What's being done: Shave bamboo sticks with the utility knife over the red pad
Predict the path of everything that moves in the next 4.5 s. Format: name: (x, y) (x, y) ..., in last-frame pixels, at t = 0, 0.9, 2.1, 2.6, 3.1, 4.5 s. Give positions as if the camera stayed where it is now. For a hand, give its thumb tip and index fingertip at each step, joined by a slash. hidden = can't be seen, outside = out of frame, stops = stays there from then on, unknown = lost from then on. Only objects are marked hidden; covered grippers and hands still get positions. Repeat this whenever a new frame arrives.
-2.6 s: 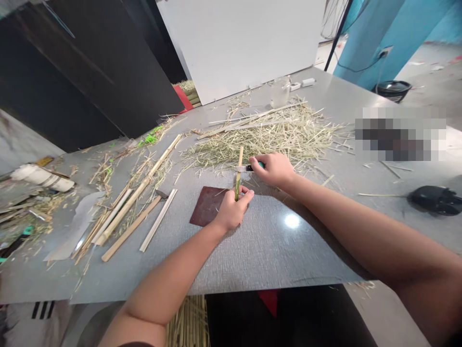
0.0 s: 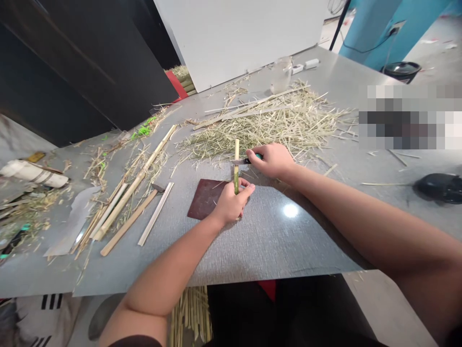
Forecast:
black and teal utility knife: (250, 160) (255, 155) (256, 153) (261, 148) (253, 153) (244, 164)
left hand: (256, 183)/(249, 190) (252, 179)/(245, 191) stops
right hand: (247, 152)/(258, 163) (251, 147)/(260, 161) (252, 147)/(262, 160) (259, 138)/(268, 154) (251, 143)/(261, 157) (236, 162)/(256, 165)

